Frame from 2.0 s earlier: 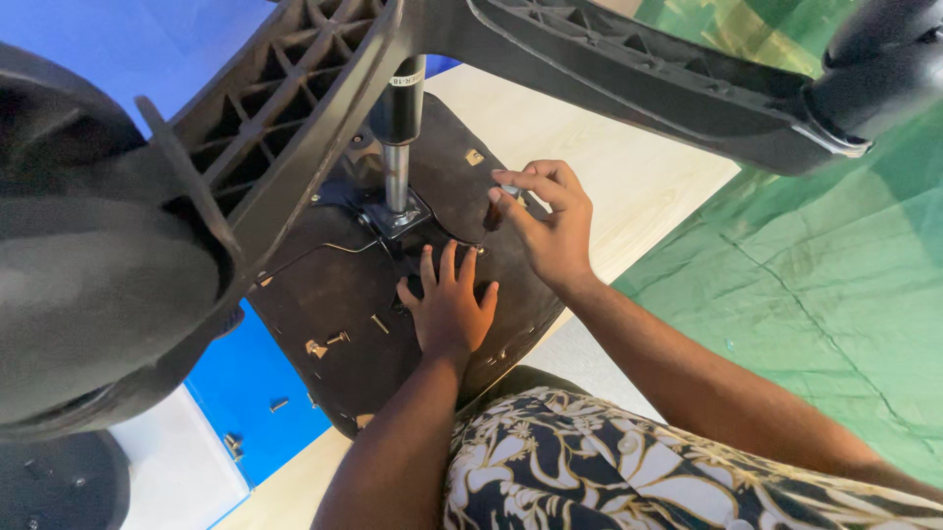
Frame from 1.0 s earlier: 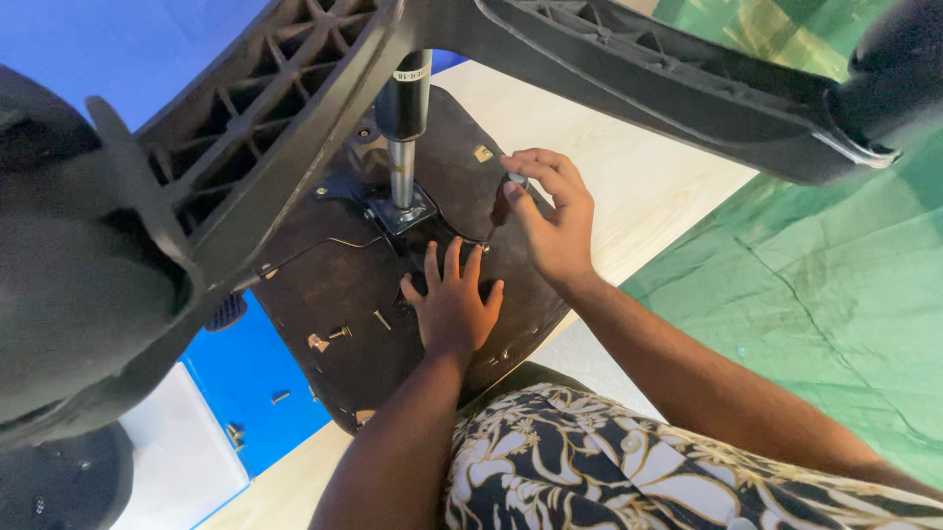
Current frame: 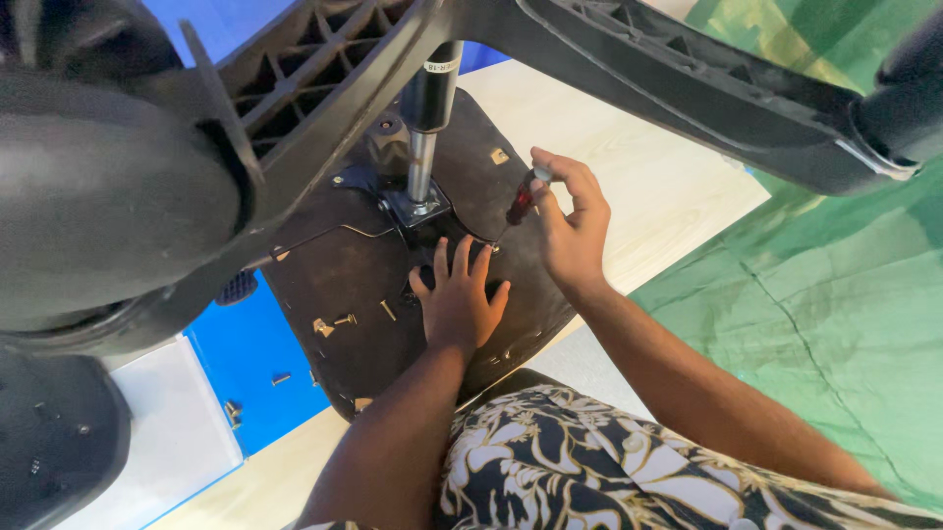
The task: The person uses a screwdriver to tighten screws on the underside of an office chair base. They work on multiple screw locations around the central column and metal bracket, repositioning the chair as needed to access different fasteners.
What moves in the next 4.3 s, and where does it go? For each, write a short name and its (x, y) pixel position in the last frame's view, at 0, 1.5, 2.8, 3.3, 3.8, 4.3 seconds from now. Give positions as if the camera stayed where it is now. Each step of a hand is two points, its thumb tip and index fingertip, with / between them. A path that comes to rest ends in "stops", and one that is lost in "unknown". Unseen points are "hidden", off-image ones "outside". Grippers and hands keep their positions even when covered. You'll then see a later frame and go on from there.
right hand: (537, 186)/(535, 159) (515, 188)/(518, 169) (515, 187)/(517, 164) (512, 193)/(520, 168) (537, 186)/(525, 165) (538, 183)/(531, 158)

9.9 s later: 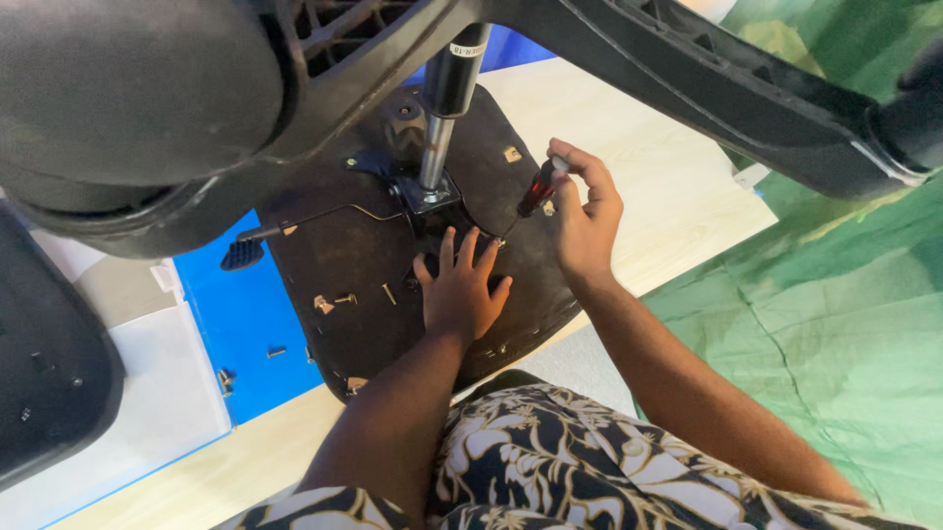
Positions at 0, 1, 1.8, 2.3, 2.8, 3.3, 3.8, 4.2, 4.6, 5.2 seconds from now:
right hand: (560, 174)/(554, 150) (542, 181)/(545, 159) (552, 176)/(548, 160) (558, 178)/(546, 157) (562, 176)/(549, 157) (552, 176)/(556, 149) (541, 183)/(546, 160) (550, 177)/(549, 160) (559, 176)/(551, 155) (561, 175)/(552, 152)

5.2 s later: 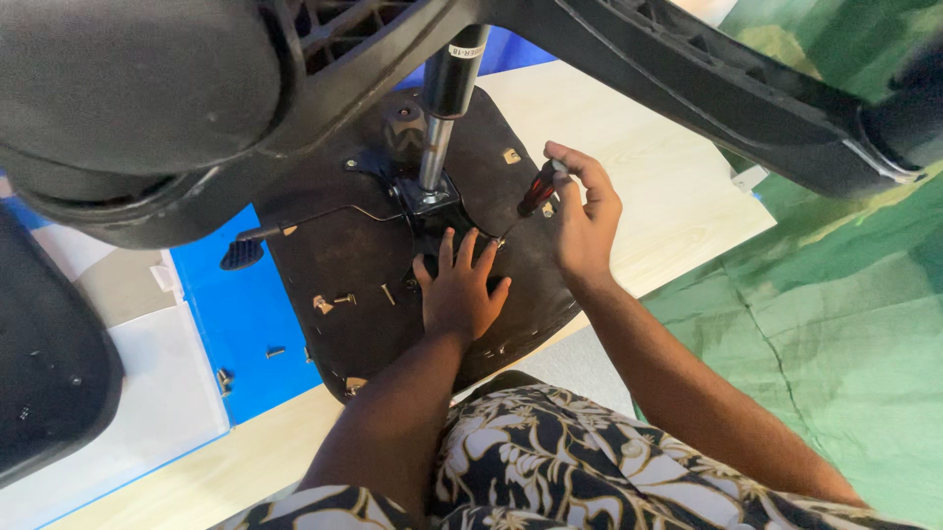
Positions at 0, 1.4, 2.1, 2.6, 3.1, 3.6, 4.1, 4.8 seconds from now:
right hand: (560, 172)/(551, 149) (538, 176)/(544, 158) (541, 174)/(547, 149) (533, 175)/(538, 152) (533, 169)/(536, 150) (536, 166)/(539, 149) stops

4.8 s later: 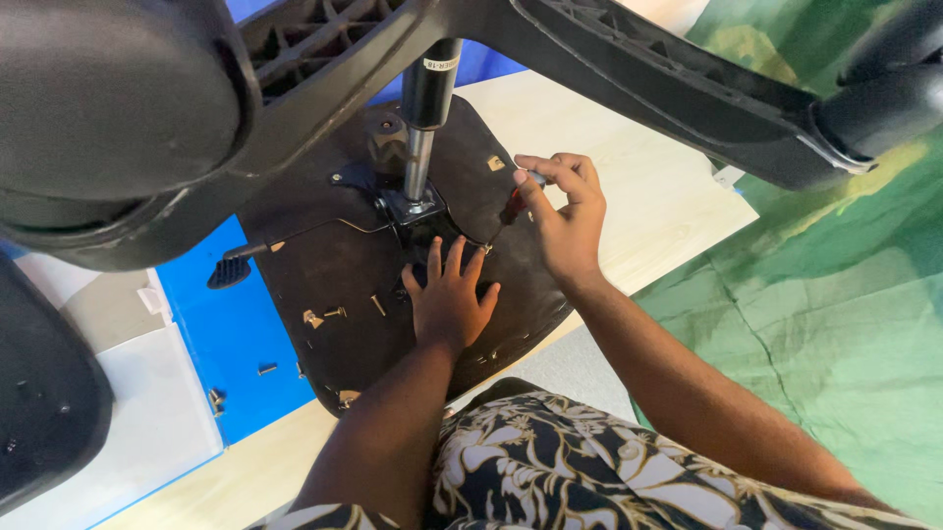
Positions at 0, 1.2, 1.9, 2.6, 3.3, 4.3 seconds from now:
right hand: (519, 180)/(520, 162) (527, 178)/(531, 156) (546, 171)/(529, 151) (519, 179)/(520, 160) (532, 178)/(531, 146) (517, 181)/(522, 159)

